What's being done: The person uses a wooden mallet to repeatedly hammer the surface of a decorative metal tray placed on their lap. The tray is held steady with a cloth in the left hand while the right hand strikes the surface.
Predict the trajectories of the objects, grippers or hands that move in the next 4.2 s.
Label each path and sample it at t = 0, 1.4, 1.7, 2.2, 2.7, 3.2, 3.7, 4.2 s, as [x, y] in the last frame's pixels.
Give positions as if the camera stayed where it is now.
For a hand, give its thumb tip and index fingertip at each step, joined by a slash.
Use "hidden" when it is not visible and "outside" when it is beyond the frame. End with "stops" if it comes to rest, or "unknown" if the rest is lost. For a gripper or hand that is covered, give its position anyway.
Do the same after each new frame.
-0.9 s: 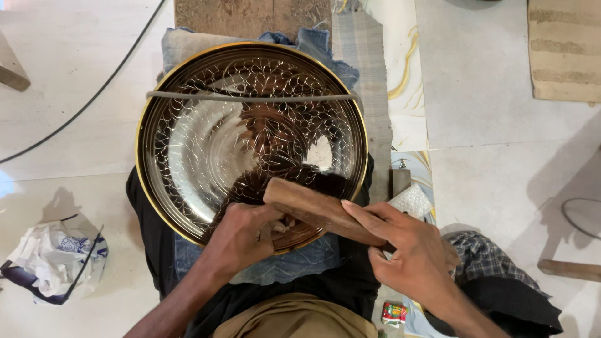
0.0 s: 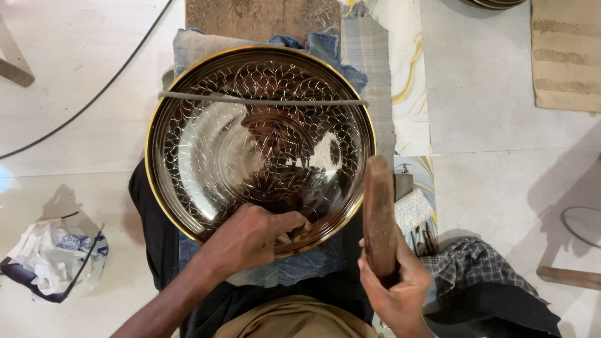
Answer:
wooden mallet: [380, 225] [388, 236] [403, 258] [375, 243] [381, 231] [390, 192] [377, 201] [394, 231]
small metal chisel: [299, 228] [342, 212] [337, 222] [330, 225] [330, 205] [307, 196] [292, 193] [325, 200]
left hand: [267, 239]/[302, 225] [332, 203]/[353, 217] [323, 208]/[338, 218] [321, 210]/[318, 211] [302, 193]/[342, 200] [289, 196]/[311, 181] [288, 183]/[293, 168] [294, 199]/[336, 191]
right hand: [360, 261]/[366, 219] [383, 229]/[391, 233] [378, 217]/[382, 224] [366, 228]/[383, 229] [378, 235]/[385, 236] [393, 221]/[392, 199] [374, 228]/[377, 216] [370, 239]/[377, 236]

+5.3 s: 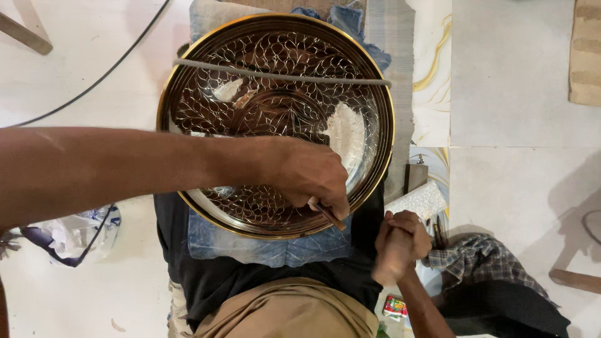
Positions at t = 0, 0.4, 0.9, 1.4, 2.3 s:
wooden mallet: [394, 255] [377, 225] [400, 200] [374, 179] [405, 235]
small metal chisel: [330, 216] [333, 207] [323, 186] [296, 180] [325, 196]
left hand: [317, 203]/[329, 213] [308, 190]/[336, 196] [295, 188]/[320, 176] [285, 196]/[296, 172] [298, 189]/[334, 186]
right hand: [381, 211]/[393, 214] [379, 222]/[388, 223] [391, 223]/[396, 206] [396, 209]/[407, 193] [371, 257]/[380, 252]

